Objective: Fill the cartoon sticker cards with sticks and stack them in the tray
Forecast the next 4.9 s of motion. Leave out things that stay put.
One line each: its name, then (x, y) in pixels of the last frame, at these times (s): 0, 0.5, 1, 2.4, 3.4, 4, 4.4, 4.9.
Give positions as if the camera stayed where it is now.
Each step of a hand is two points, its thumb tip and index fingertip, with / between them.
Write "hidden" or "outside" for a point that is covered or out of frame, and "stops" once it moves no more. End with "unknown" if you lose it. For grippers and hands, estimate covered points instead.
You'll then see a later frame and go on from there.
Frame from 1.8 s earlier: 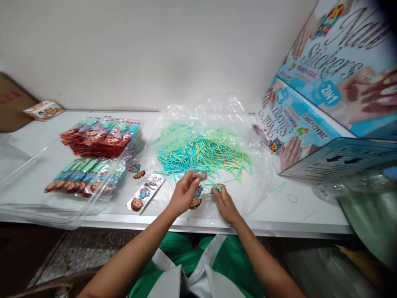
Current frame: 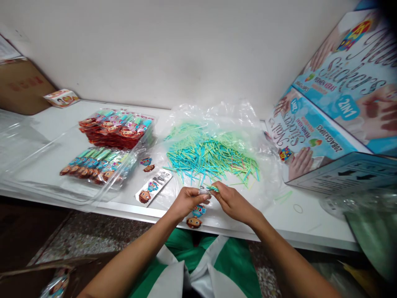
cartoon sticker card packet: (198, 209) (196, 205) (209, 201) (202, 203) (202, 196) stops
bunch of blue and green sticks: (212, 189) (211, 193) (210, 199) (207, 182) (210, 178) stops
left hand: (210, 197)/(211, 198) (207, 197)/(206, 200) (209, 206)/(210, 202) (210, 185)/(209, 188) (210, 183)/(212, 187) (211, 182)/(214, 189) stops
right hand: (214, 193)/(212, 195) (214, 199)/(206, 194) (219, 206)/(203, 189) (213, 181)/(212, 180) stops

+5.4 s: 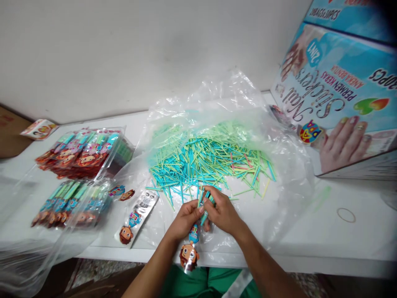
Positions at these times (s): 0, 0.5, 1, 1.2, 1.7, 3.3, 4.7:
cartoon sticker card packet: (194, 236) (195, 237) (192, 222) (188, 220) (183, 208) (69, 208) (51, 220)
cartoon sticker card packet: (136, 218) (136, 218) (136, 218) (136, 218) (136, 218) (136, 218) (175, 235)
bunch of blue and green sticks: (203, 199) (202, 203) (199, 197) (194, 194) hidden hidden hidden
left hand: (205, 209)/(211, 213) (205, 209)/(211, 213) (195, 202)/(204, 199) (191, 198)/(201, 195) (188, 219)/(189, 184) (64, 201)/(63, 191) (176, 223)/(183, 222)
right hand: (205, 201)/(200, 191) (206, 195)/(203, 197) (217, 187)/(216, 184) (205, 200)/(202, 200) (200, 205)/(194, 202) (193, 210)/(195, 202) (215, 218)/(212, 209)

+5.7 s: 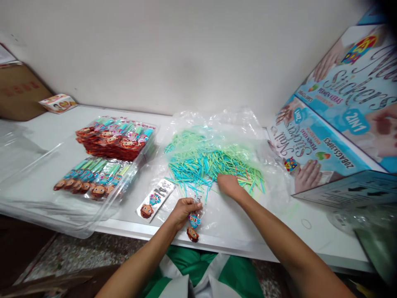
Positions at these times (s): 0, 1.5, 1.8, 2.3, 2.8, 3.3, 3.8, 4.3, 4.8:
cartoon sticker card packet: (195, 219) (202, 213) (202, 211) (204, 210) (212, 214) (213, 231) (208, 215) stops
bunch of blue and green sticks: hidden (221, 196) (222, 192) (213, 204) (217, 208) (211, 211) (208, 197) stops
left hand: (201, 204)/(198, 208) (207, 204)/(206, 206) (211, 207)/(207, 208) (212, 211)/(212, 212) (217, 216)/(218, 215) (223, 219)/(221, 222) (212, 204)/(212, 210) (213, 205)/(213, 210) (215, 207)/(214, 214)

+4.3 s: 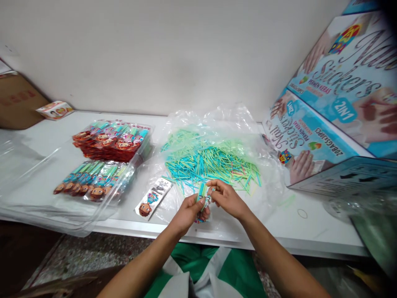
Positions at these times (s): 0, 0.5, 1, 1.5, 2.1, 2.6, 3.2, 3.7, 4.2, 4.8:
cartoon sticker card packet: (203, 209) (203, 211) (202, 212) (202, 215) (202, 218) (201, 205) (194, 198) (151, 180) (86, 178) (90, 178)
bunch of blue and green sticks: (202, 192) (203, 193) (204, 193) (205, 195) (206, 196) (203, 193) (193, 199) (148, 176) hidden hidden
left hand: (206, 199)/(208, 204) (208, 200)/(209, 208) (208, 200)/(210, 207) (208, 200)/(210, 207) (208, 201)/(211, 207) (204, 198)/(208, 202) (201, 207)/(197, 183) (150, 187)/(149, 173) (93, 168)/(80, 160) (159, 189)/(152, 184)
right hand: (210, 192)/(207, 188) (209, 191)/(207, 194) (209, 192)/(207, 193) (211, 193)/(209, 192) (211, 192)/(208, 189) (206, 194)/(206, 188) (207, 197)/(204, 180) (211, 192)/(210, 176) (208, 197)/(207, 182) (207, 201)/(200, 195)

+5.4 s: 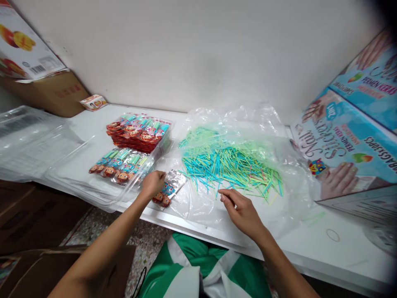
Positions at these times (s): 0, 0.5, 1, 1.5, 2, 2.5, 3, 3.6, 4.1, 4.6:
cartoon sticker card packet: (166, 188) (203, 208) (209, 208) (203, 207) (204, 207) (203, 207) (204, 208) (204, 208) (204, 208) (212, 208)
bunch of blue and green sticks: hidden hidden hidden hidden (251, 174) (253, 178) (251, 186) (251, 188) (249, 189) hidden
left hand: (165, 175)/(166, 178) (211, 191)/(214, 187) (216, 194)/(214, 195) (209, 195)/(210, 197) (208, 194)/(209, 196) (208, 195)/(209, 195) (208, 195)/(209, 195) (208, 195)/(209, 195) (209, 194)/(210, 195) (219, 196)/(220, 197)
right hand: (225, 199)/(219, 194) (209, 204)/(210, 209) (229, 194)/(228, 199) (235, 179)/(235, 176) (245, 176)/(245, 177) (248, 179)/(245, 178) (248, 184)/(246, 183) (248, 186)/(259, 176) (247, 187)/(252, 176) unknown

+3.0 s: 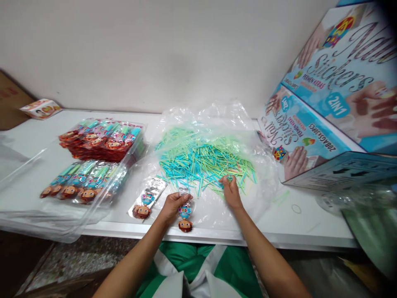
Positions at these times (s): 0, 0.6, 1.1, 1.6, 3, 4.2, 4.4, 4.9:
cartoon sticker card packet: (185, 211) (185, 211) (185, 212) (192, 210) (195, 200) stops
bunch of blue and green sticks: (228, 180) (228, 182) (227, 183) hidden (209, 198) (207, 196) (207, 196) (205, 199)
left hand: (188, 197)/(189, 197) (188, 198)/(189, 197) (188, 197)/(190, 196) (197, 197)/(199, 197) (198, 201)/(200, 195) (199, 202)/(198, 197) (199, 203)/(198, 197) (201, 204)/(201, 198)
right hand: (225, 179)/(224, 178) (225, 181)/(234, 169) (224, 182)/(228, 171) unknown

